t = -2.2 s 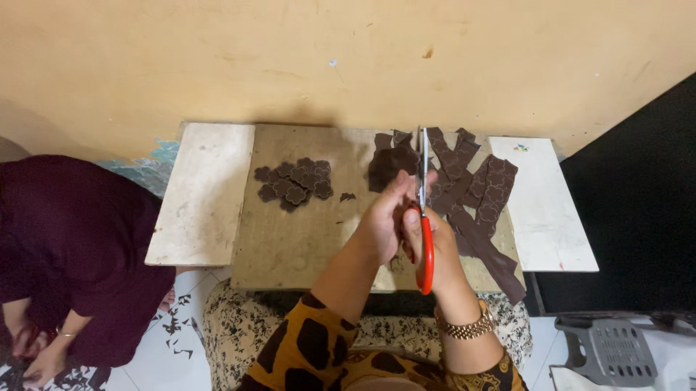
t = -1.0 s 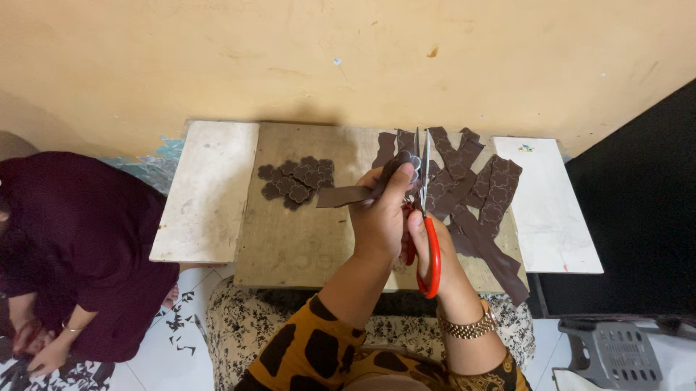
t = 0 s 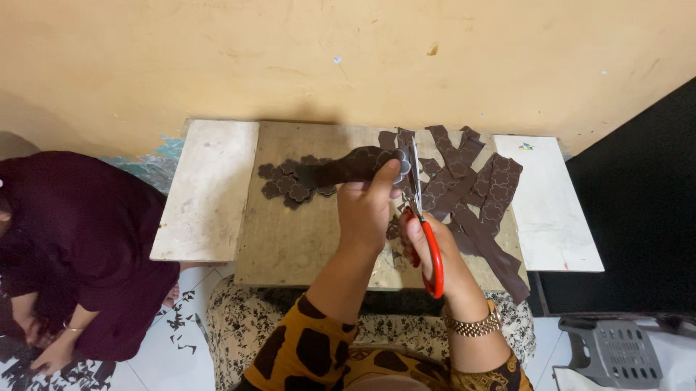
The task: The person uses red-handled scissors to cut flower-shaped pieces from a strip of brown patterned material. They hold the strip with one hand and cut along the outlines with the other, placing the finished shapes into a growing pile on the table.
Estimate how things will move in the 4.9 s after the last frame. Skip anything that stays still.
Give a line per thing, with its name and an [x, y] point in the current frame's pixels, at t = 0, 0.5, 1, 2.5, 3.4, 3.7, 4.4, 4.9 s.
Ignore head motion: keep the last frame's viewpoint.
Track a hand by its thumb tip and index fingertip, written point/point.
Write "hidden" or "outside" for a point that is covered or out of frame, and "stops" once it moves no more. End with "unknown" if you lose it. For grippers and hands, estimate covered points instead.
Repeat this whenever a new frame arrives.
brown flower-patterned strip: [355, 166] [351, 163] [357, 157] [356, 157] [359, 158] [361, 157] [372, 176] [363, 167]
left hand: [393, 164]/[397, 164] [392, 163]/[396, 164] [399, 171]/[401, 176] [400, 175]/[397, 186] [403, 181]/[402, 186] [402, 179]/[401, 179] [414, 174]/[414, 170] [404, 174]/[403, 173]
right hand: [412, 222]/[406, 240] [413, 219]/[412, 244] [422, 233]/[407, 243] [418, 235]/[410, 240] [418, 234]/[413, 248] [422, 233]/[415, 248] [422, 218]/[411, 237] [418, 223]/[413, 242]

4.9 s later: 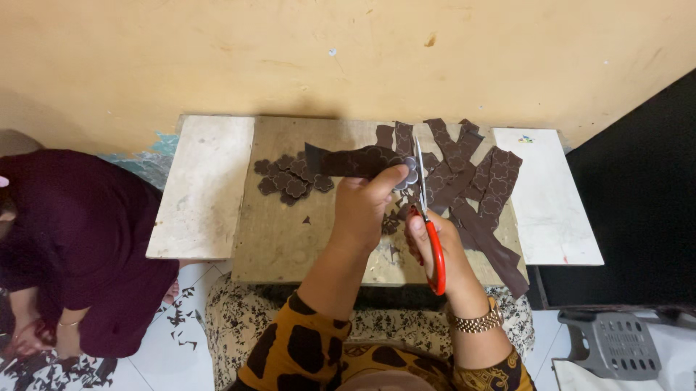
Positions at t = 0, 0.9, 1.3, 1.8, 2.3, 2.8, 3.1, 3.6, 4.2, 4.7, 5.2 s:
brown flower-patterned strip: [359, 162] [353, 137] [365, 128] [395, 135] [406, 140] [410, 139] [410, 141] [409, 140] [396, 143] [385, 144] [384, 142]
left hand: [401, 169]/[400, 168] [383, 157]/[387, 160] [382, 166]/[381, 147] [391, 171]/[390, 136] [397, 176]/[389, 137] [395, 176]/[392, 139] [396, 178]/[393, 140] [394, 179]/[391, 138] [400, 183]/[399, 182] [406, 179]/[403, 180] [400, 178]/[397, 179]
right hand: [416, 219]/[411, 238] [399, 221]/[408, 245] [407, 216]/[407, 242] [401, 233]/[398, 247] [401, 239]/[399, 241] [418, 236]/[404, 246] [417, 233]/[402, 244] [414, 233]/[411, 249] [422, 239]/[412, 253] [412, 224]/[405, 239] [413, 225]/[410, 244]

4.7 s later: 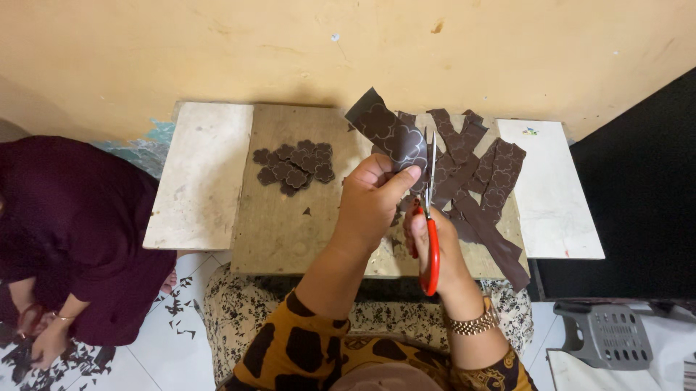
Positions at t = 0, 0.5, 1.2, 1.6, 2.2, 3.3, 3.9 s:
brown flower-patterned strip: [391, 135] [390, 132] [399, 128] [418, 123] [422, 135] [423, 135] [422, 146]
left hand: [412, 172]/[409, 172] [406, 170]/[403, 171] [399, 162]/[398, 162] [409, 162]/[409, 166] [407, 167]/[408, 172] [401, 169]/[400, 174] [393, 166]/[398, 168]
right hand: [418, 217]/[409, 233] [418, 218]/[414, 238] [415, 219]/[416, 241] [418, 215]/[411, 235] [419, 223]/[408, 237] [415, 223]/[415, 242] [412, 227]/[420, 247]

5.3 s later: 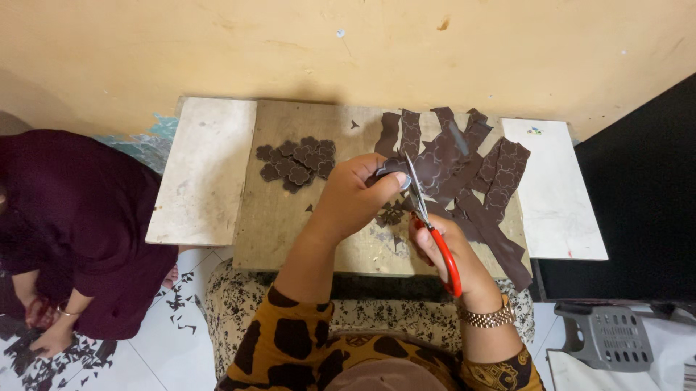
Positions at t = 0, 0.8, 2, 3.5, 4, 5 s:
brown flower-patterned strip: [437, 161] [444, 168] [437, 161] [421, 153] [414, 163] [418, 165]
left hand: [402, 178]/[395, 186] [403, 182]/[400, 190] [408, 179]/[410, 178] [401, 170]/[399, 172] [404, 178]/[405, 181] [408, 181]/[408, 183]

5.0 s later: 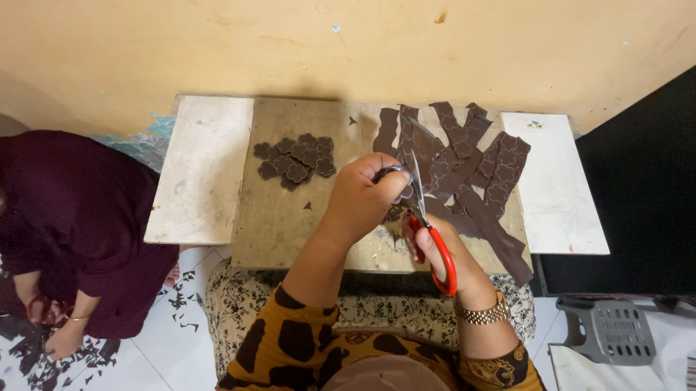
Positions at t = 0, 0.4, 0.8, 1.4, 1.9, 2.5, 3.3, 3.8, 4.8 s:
red-handled scissors: [425, 222] [426, 222] [428, 215] [424, 221] [422, 219] [418, 223] [422, 221] [426, 222] [435, 233]
brown flower-patterned strip: [414, 161] [412, 160] [412, 168] [405, 170] [400, 169] [400, 166] [398, 169] [401, 170] [408, 171]
left hand: [404, 176]/[405, 178] [402, 175]/[404, 176] [414, 170]/[416, 168] [403, 176]/[405, 177] [400, 172]/[403, 173] [394, 177]/[400, 167] [396, 178]/[399, 175] [401, 180]/[402, 182] [412, 184]/[411, 183]
right hand: [422, 232]/[410, 245] [419, 229]/[420, 246] [419, 218]/[414, 235] [416, 230]/[414, 241] [414, 223]/[414, 242] [414, 234]/[407, 248] [428, 225]/[414, 254] [431, 226]/[412, 253] [437, 248]/[421, 262]

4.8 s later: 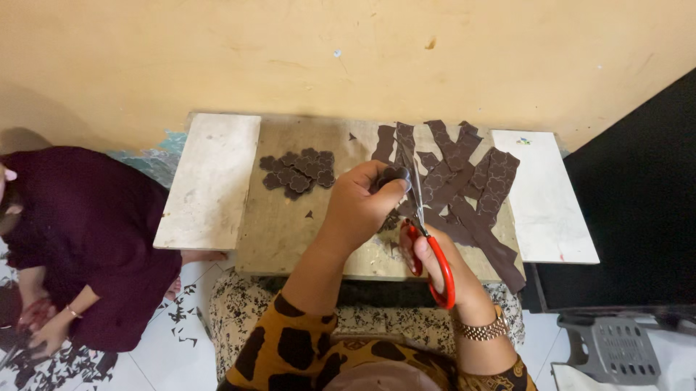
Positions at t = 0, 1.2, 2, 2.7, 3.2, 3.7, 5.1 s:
red-handled scissors: [422, 230] [420, 219] [416, 216] [417, 216] [412, 220] [410, 222] [410, 225]
brown flower-patterned strip: [398, 175] [403, 163] [392, 163] [392, 168] [388, 167] [387, 171] [384, 175]
left hand: [401, 186]/[401, 186] [405, 172]/[406, 178] [393, 170]/[395, 177] [396, 176]/[398, 180] [390, 175]/[392, 165] [390, 181]/[392, 180] [388, 186]/[387, 189]
right hand: [423, 241]/[411, 259] [413, 220]/[399, 237] [409, 218]/[407, 242] [412, 219]/[403, 239] [413, 230]/[394, 248] [407, 233]/[397, 245] [409, 239]/[403, 250]

